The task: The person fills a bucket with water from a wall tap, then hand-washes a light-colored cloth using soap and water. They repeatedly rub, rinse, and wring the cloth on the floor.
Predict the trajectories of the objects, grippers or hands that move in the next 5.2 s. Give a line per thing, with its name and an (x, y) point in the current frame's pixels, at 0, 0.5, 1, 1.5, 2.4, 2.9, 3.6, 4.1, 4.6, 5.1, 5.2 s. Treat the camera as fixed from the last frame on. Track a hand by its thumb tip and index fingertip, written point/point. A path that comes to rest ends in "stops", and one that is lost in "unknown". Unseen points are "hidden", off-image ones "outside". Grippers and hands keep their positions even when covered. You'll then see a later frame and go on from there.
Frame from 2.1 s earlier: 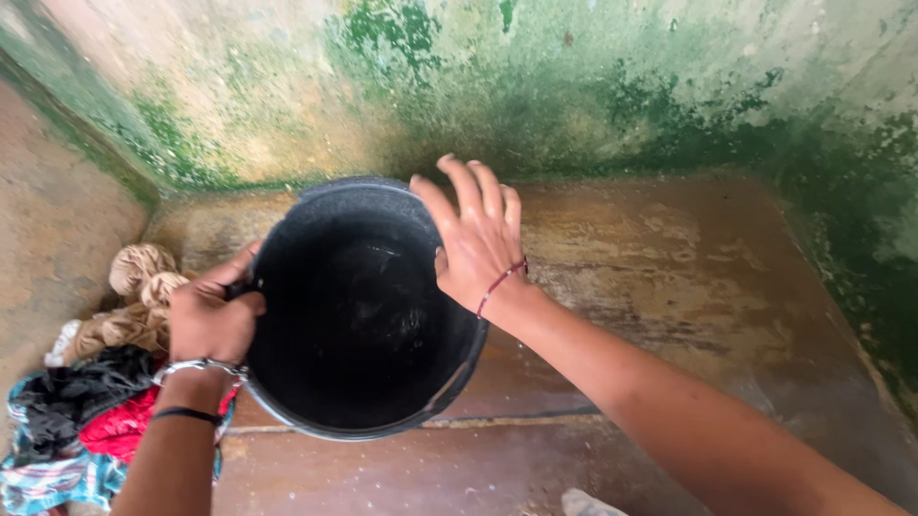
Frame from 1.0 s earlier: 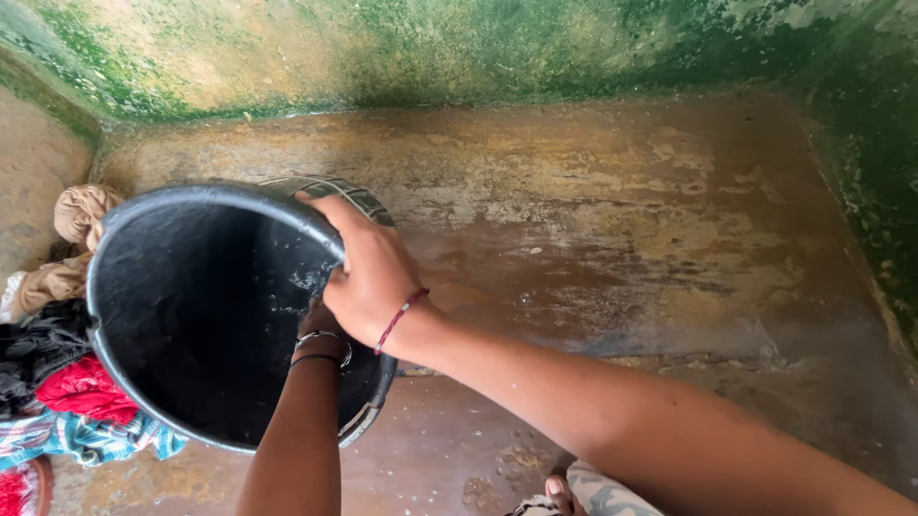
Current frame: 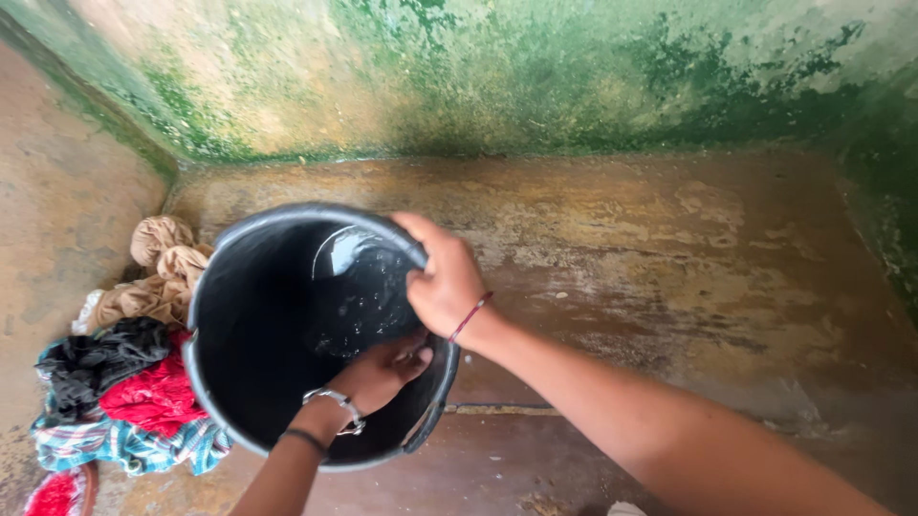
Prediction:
black plastic bucket: (324, 337) (343, 246) (383, 223) (384, 225) (344, 219) (369, 214) (288, 250) (295, 304) (318, 300) (339, 330) (345, 335)
left hand: (419, 357)/(420, 341) (292, 300)/(244, 278) (322, 243)/(289, 210) (284, 223)/(282, 210) (282, 256)/(279, 235) (319, 263)/(314, 224) (209, 356)/(210, 297) (231, 296)/(165, 230) (225, 295)/(214, 205) (251, 315)/(234, 250) (254, 311)/(237, 255)
right hand: (417, 269)/(385, 212) (405, 227)/(362, 177) (411, 228)/(366, 191) (430, 209)/(407, 155) (429, 219)/(383, 152) (462, 207)/(411, 150) (400, 296)/(328, 245) (397, 262)/(354, 201) (425, 252)/(422, 227) (434, 272)/(439, 262) (429, 267)/(443, 273)

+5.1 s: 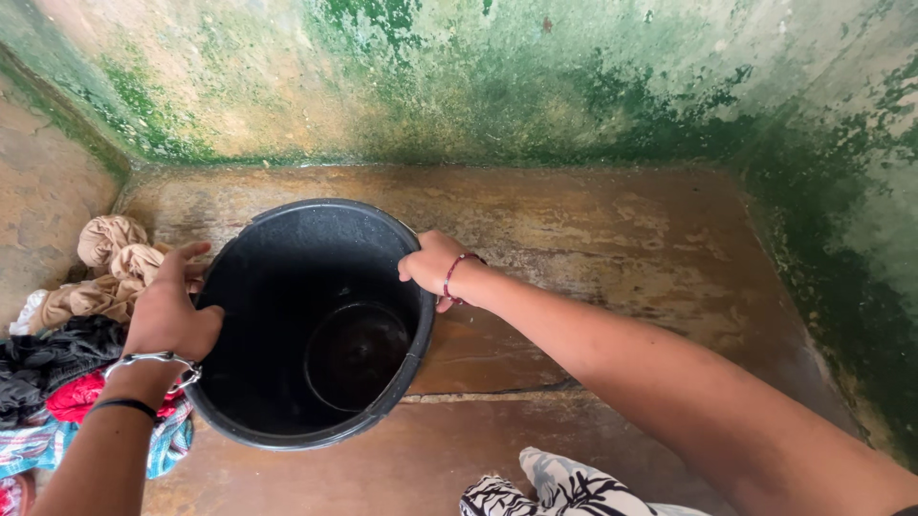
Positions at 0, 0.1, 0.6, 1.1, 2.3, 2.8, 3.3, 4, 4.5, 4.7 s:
black plastic bucket: (310, 324) (318, 328) (323, 298) stops
left hand: (218, 310)/(203, 245) (221, 306)/(206, 251) (267, 288)/(244, 255) (185, 205)/(119, 116) unknown
right hand: (403, 271)/(407, 263) (399, 266)/(411, 273) (390, 226)/(402, 194) (210, 210)/(125, 116) unknown

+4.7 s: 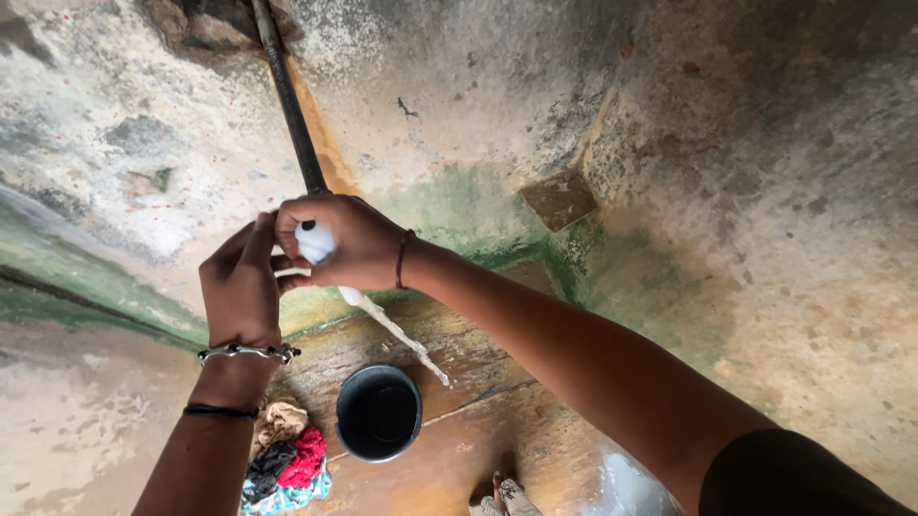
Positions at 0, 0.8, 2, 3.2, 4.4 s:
black plastic bucket: (379, 413) (379, 413) (379, 413) (407, 403) (473, 378)
white plastic tap knob: (314, 238) (303, 221) (376, 221) stops
left hand: (264, 218)/(287, 221) (265, 223)/(291, 230) (320, 397)/(311, 377) (432, 439)/(440, 431) (472, 413)/(475, 395)
right hand: (310, 276)/(293, 248) (324, 263)/(303, 240) (334, 407)/(316, 410) (454, 431)/(452, 427) (491, 422)/(486, 418)

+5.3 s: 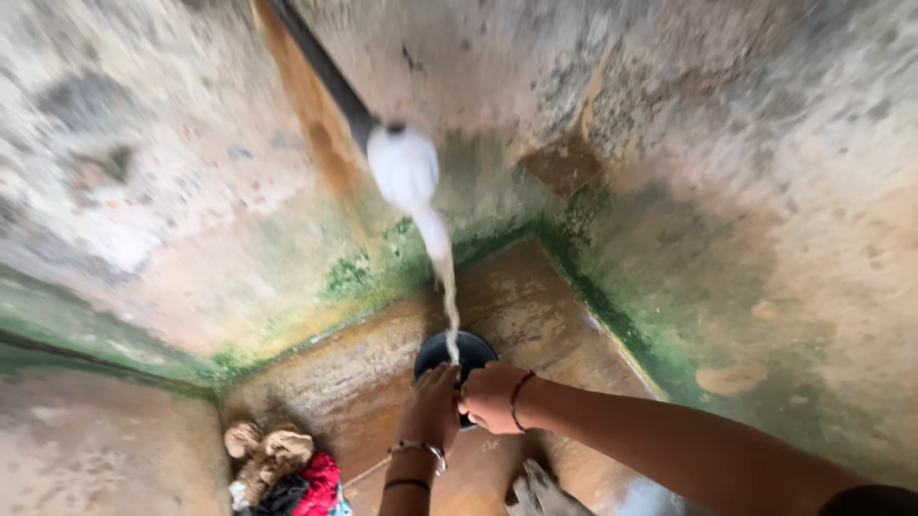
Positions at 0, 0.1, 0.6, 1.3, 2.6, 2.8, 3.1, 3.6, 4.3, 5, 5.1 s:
white plastic tap knob: (403, 162) (403, 162) (403, 162) (328, 141) (325, 163) (325, 162) (331, 165) (316, 170) (313, 158) stops
left hand: (455, 393)/(456, 366) (458, 381)/(458, 359) (372, 243)/(336, 177) (122, 144)/(221, 117) (151, 147)/(266, 141) (154, 142)/(269, 148) (234, 191)/(253, 141) (256, 209)/(264, 133) (258, 206)/(265, 138) (172, 171)/(253, 144) (174, 176)/(257, 148)
right hand: (479, 416)/(474, 416) (477, 413)/(469, 412) (477, 222)/(436, 233) (292, 176)/(244, 96) (342, 203)/(282, 117) (366, 197)/(283, 134) (343, 216)/(268, 107) (325, 205)/(301, 104) (373, 201)/(280, 121) (311, 198)/(309, 122) (323, 200)/(311, 139)

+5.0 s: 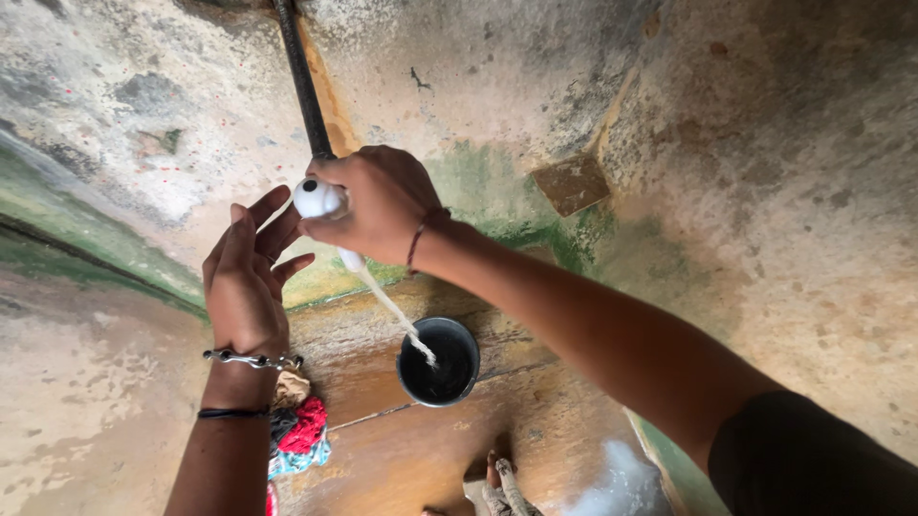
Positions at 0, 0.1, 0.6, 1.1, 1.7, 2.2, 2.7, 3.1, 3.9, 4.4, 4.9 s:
left hand: (235, 213)/(279, 195) (236, 215)/(280, 198) (235, 221)/(279, 199) (260, 244)/(276, 204) (268, 293)/(278, 259) (214, 373)/(224, 353) (163, 429)/(177, 410) (127, 453)/(145, 431) (135, 480)/(141, 462) (210, 468)/(208, 455) (286, 465)/(280, 457)
right hand: (299, 231)/(308, 189) (306, 233)/(308, 198) (320, 234)/(292, 182) (302, 230)/(294, 166) (322, 313)/(316, 321) (263, 393)/(246, 405) (220, 442)/(209, 454) (180, 462)/(161, 480) (158, 474)/(144, 479) (232, 443)/(226, 449) (297, 433)/(293, 440)

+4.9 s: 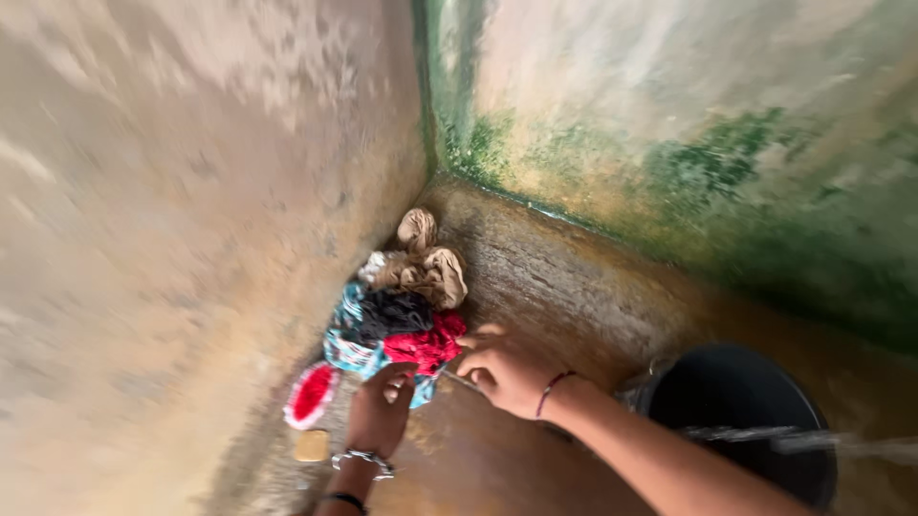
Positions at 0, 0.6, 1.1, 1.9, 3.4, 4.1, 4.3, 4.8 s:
bundle of black, red and teal plaid clothes: (394, 338) (394, 338) (402, 348) (402, 339) (440, 247) (436, 258) stops
small white and pink cloth: hidden hidden hidden hidden (375, 320) (394, 305) (426, 294) (441, 231)
left hand: (418, 385)/(416, 363) (420, 403)/(396, 319) (423, 346)/(400, 307) (404, 359)/(362, 311) (437, 283)/(425, 254) (399, 312)/(393, 293) (437, 302)/(414, 264) (419, 312)/(406, 280)
right hand: (480, 377)/(466, 378) (445, 370)/(418, 343) (408, 327)/(394, 282) (403, 400)/(423, 321) (466, 283)/(438, 245) (441, 325)/(423, 275) (426, 305)/(414, 292) (422, 293)/(423, 248)

